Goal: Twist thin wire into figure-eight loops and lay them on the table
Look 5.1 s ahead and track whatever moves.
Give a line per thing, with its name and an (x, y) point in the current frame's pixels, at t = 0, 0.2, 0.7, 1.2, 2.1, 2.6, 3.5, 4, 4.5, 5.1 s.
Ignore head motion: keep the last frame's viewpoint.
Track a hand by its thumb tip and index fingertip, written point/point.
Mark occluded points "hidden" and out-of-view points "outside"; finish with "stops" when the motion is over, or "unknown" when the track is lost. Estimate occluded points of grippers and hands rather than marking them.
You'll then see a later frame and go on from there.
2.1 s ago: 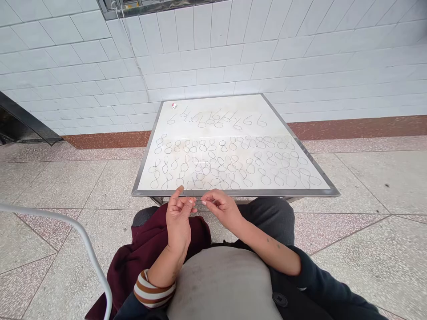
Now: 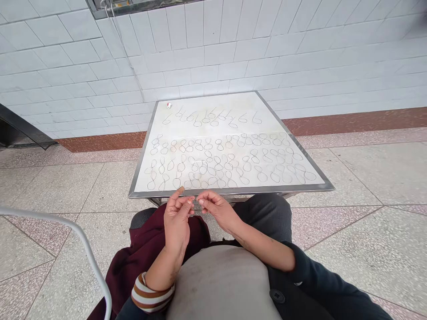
thin wire loop: (195, 204) (195, 204) (192, 205) (190, 204) (191, 202) (194, 203) (198, 204) (200, 205) (203, 207) (205, 212)
left hand: (191, 200)/(183, 189) (190, 200)/(182, 189) (189, 199)/(181, 189) (186, 197)/(179, 189) (188, 199)/(181, 188) (189, 200)/(181, 189) (195, 202)/(188, 189) (198, 203)/(191, 190) (202, 205)/(195, 191) (205, 206)/(196, 191)
right hand: (199, 201)/(197, 202) (198, 201)/(196, 201) (191, 213)/(189, 195) (193, 211)/(191, 198) (195, 207)/(193, 197) (199, 203)/(195, 197) (200, 204)/(199, 199) (201, 200)/(201, 200) (203, 199)/(204, 198) (204, 195)/(203, 197)

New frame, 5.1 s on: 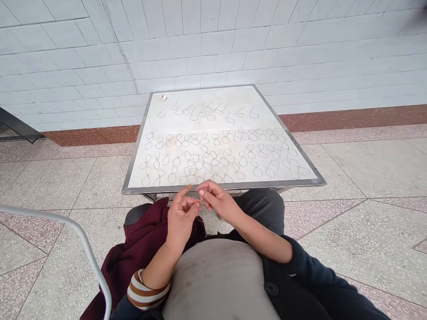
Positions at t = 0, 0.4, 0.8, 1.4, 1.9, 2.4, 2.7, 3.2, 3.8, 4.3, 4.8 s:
thin wire loop: (200, 208) (202, 209) (202, 210) (201, 208) (202, 209) (201, 211) (200, 212) (200, 210) (195, 207) (193, 206) (191, 202)
left hand: (200, 202)/(192, 187) (204, 202)/(196, 189) (204, 203)/(196, 190) (202, 203)/(194, 188) (204, 205)/(195, 187) (203, 205)/(196, 188) (202, 206)/(195, 189) (200, 204)/(193, 187) (192, 198)/(182, 186) (192, 200)/(182, 186) (187, 197)/(180, 187)
right hand: (200, 191)/(198, 193) (199, 193)/(203, 194) (199, 197)/(201, 197) (199, 195)/(198, 198) (202, 197)/(197, 200) (200, 201)/(194, 205) (197, 201)/(194, 207) (198, 197)/(194, 199) (195, 204)/(194, 200) (195, 202)/(195, 203) (193, 200)/(191, 202)

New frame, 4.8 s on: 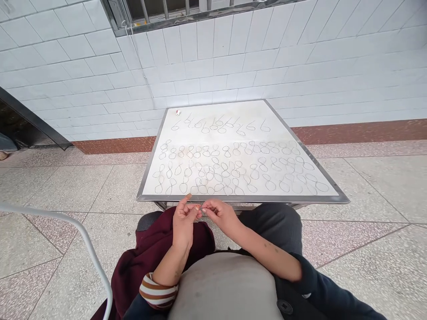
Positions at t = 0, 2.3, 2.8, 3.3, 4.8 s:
thin wire loop: (202, 212) (175, 137) stops
thin wire loop: (175, 125) (175, 125) (175, 128) (174, 122) (205, 206)
right hand: (204, 210)/(202, 211) (181, 136)/(182, 136) (174, 132)/(175, 132) (178, 124)/(176, 125) (211, 203)/(209, 204)

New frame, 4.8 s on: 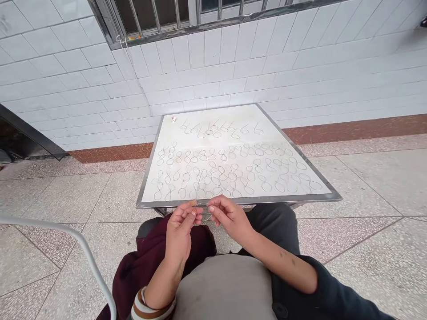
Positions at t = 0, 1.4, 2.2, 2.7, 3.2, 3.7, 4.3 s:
thin wire loop: (204, 211) (209, 220) (209, 219) (210, 217) (214, 224) (214, 229) (215, 232)
left hand: (195, 209)/(195, 202) (202, 216)/(191, 199) (201, 217)/(188, 198) (202, 217)/(189, 198) (209, 220)/(197, 199) (212, 224)/(195, 198) (213, 227)/(203, 202)
right hand: (209, 207)/(208, 209) (208, 215)/(215, 225) (210, 216)/(208, 218) (217, 206)/(210, 202) (221, 205)/(209, 193) (221, 213)/(207, 215) (215, 218)/(210, 222)

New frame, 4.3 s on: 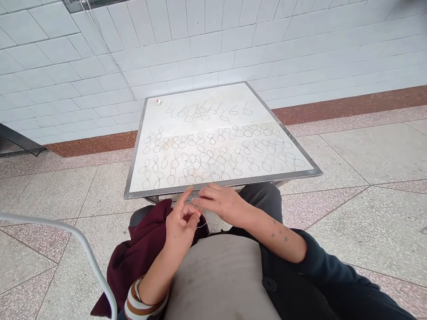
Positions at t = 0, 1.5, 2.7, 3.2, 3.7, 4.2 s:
right hand: (203, 203)/(197, 207) (201, 204)/(196, 209) (195, 205)/(190, 205) (199, 200)/(189, 197) (199, 205)/(188, 203) (197, 203)/(193, 206)

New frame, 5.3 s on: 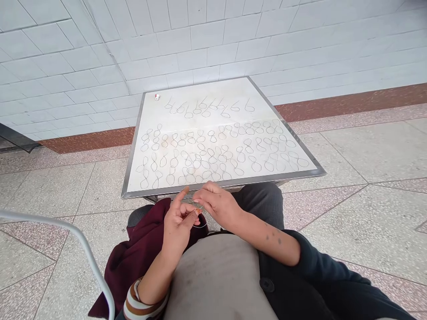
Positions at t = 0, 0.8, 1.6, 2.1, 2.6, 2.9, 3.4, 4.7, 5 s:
thin wire loop: (202, 218) (202, 215) (201, 216) (201, 217) (199, 215) (185, 206) (187, 205) (196, 206) (198, 205)
left hand: (198, 210)/(188, 189) (199, 208)/(188, 187) (201, 210)/(188, 188) (197, 209)/(187, 189) (195, 207)/(184, 188) (183, 201)/(170, 187) (184, 199)/(173, 187) (193, 200)/(184, 184) (196, 202)/(184, 184)
right hand: (199, 199)/(193, 203) (198, 204)/(196, 210) (200, 205)/(201, 214) (199, 205)/(194, 206) (197, 196)/(194, 194) (189, 216)/(193, 201) (189, 209)/(188, 194) (202, 200)/(194, 202) (203, 198)/(196, 200)

